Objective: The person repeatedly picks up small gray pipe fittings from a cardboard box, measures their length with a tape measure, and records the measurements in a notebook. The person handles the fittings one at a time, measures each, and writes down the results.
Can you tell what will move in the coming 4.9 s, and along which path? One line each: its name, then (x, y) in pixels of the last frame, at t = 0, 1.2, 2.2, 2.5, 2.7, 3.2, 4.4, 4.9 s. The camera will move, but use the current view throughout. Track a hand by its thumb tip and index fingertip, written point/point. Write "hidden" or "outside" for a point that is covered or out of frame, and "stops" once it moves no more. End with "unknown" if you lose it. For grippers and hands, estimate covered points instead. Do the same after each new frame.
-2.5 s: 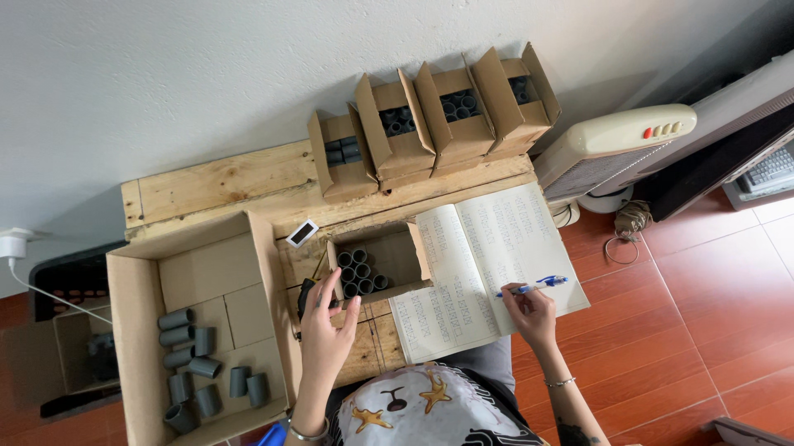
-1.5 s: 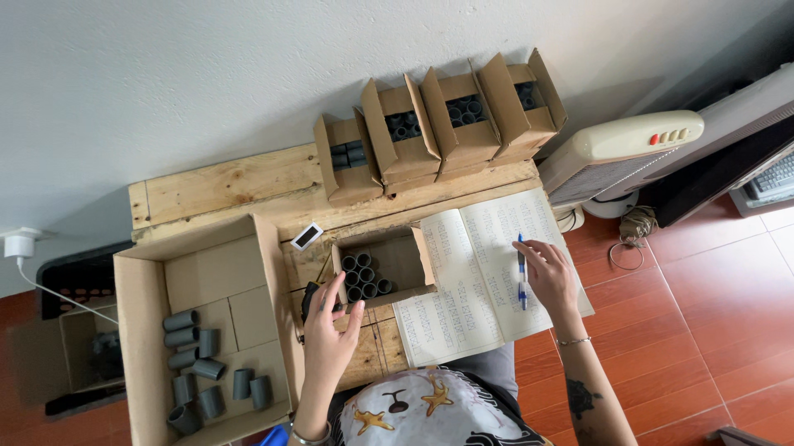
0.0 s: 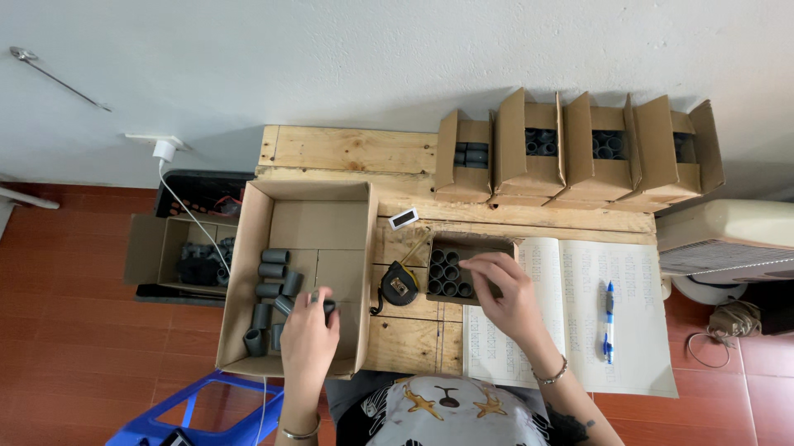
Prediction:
yellow and black tape measure: (398, 286) (401, 279) (468, 314) (468, 315) (470, 315) stops
gray pipe fitting: (326, 310) (494, 246) (501, 247) stops
left hand: (335, 313)/(330, 299) (418, 293)/(410, 264) (482, 326)/(473, 283) (485, 325)/(473, 282) (486, 326)/(474, 282) stops
right hand: (477, 271)/(463, 266) (484, 255)/(486, 236) (494, 258)/(497, 237) (493, 259)/(497, 237) (493, 260)/(497, 237) (495, 260)/(497, 237) (495, 252)/(491, 232) (500, 252)/(493, 233)

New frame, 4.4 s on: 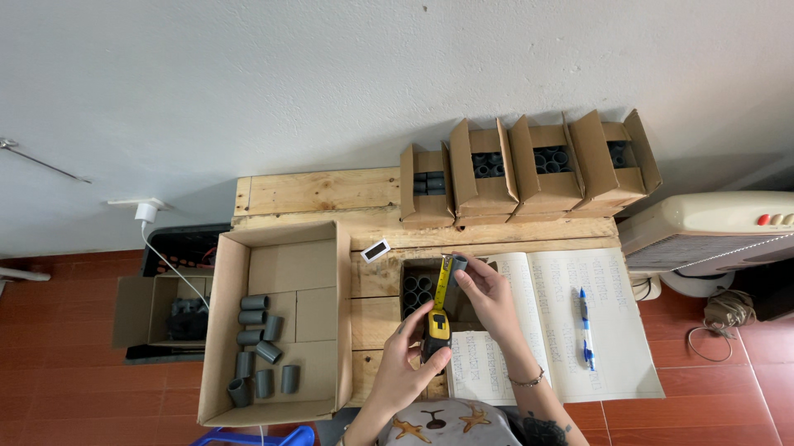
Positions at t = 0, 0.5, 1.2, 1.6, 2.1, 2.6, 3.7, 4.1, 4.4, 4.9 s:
left hand: (449, 348)/(436, 302) (454, 350)/(440, 304) (454, 351)/(440, 304) (455, 350)/(441, 304) (456, 350)/(441, 304) (456, 362)/(446, 311) stops
right hand: (457, 273)/(453, 254) (460, 273)/(454, 255) (460, 273)/(454, 255) (461, 273)/(454, 255) (461, 274)/(454, 256) (475, 269)/(464, 262) stops

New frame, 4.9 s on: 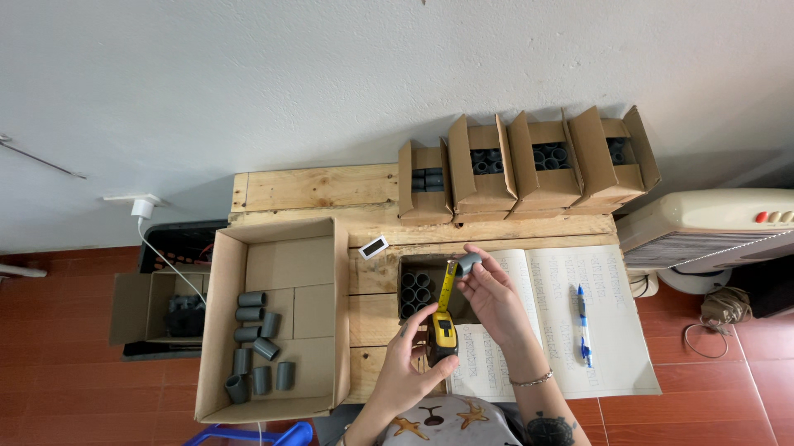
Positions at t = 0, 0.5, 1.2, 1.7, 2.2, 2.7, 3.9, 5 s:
blue and white pen: (583, 325) (583, 325) (583, 325) (583, 325) (583, 325) (583, 325) (583, 325) (622, 373)
yellow and black tape measure: (442, 338) (442, 336) (441, 335) (442, 335) (442, 336) (383, 319) stops
gray pipe fitting: (468, 263) (460, 264) (460, 266) (460, 266) (460, 266) (456, 266) (442, 294) (438, 296)
left hand: (456, 355)/(440, 305) (455, 352)/(440, 303) (454, 351)/(440, 303) (454, 351)/(440, 303) (455, 351)/(440, 303) (403, 334)/(375, 290) (409, 318)/(406, 295) (412, 321)/(409, 298)
right hand: (476, 267)/(466, 248) (459, 275)/(461, 255) (460, 276)/(462, 258) (460, 276)/(462, 258) (460, 276)/(462, 257) (463, 272)/(459, 253) (446, 285)/(437, 276) (593, 357)/(589, 345)

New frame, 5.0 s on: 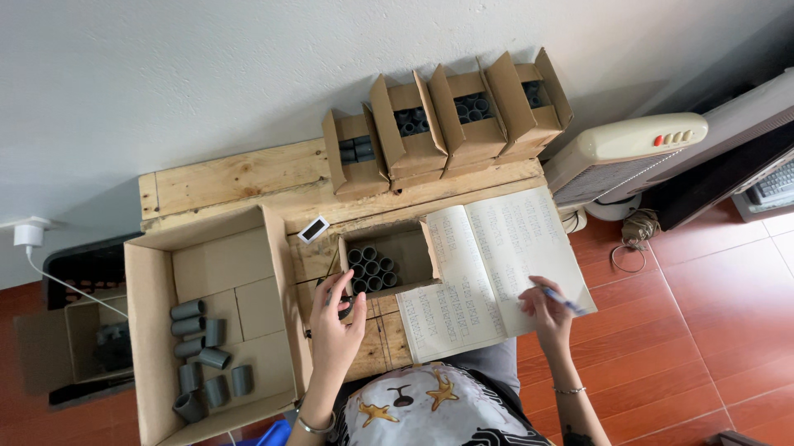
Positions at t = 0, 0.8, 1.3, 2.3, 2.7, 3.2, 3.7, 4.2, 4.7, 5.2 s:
blue and white pen: (558, 299) (544, 302) (530, 278) (512, 273) stops
yellow and black tape measure: (328, 295) (328, 295) (328, 295) (328, 295) (328, 295) (328, 295) (328, 295) (333, 294) (335, 295) (369, 308)
gray pipe fitting: (241, 380) (241, 380) (241, 380) (241, 380) (236, 361) (228, 331) (349, 267) (378, 234) (384, 239) (388, 235)
left hand: (360, 294)/(353, 271) (359, 296)/(353, 272) (359, 298)/(352, 273) (310, 311)/(309, 290) (240, 363)/(235, 355) (241, 323)/(237, 317) (336, 281)/(333, 256) (354, 308)/(331, 276) (355, 301)/(327, 264) (381, 321)/(372, 275)
right hand: (534, 290)/(530, 281) (518, 302)/(518, 311) (533, 268)/(520, 250) (517, 247)/(505, 239) (458, 232)/(443, 232) (407, 239)/(392, 237) (355, 275)/(347, 256) (378, 249)/(379, 226) (383, 247)/(382, 226) (390, 247)/(386, 224)

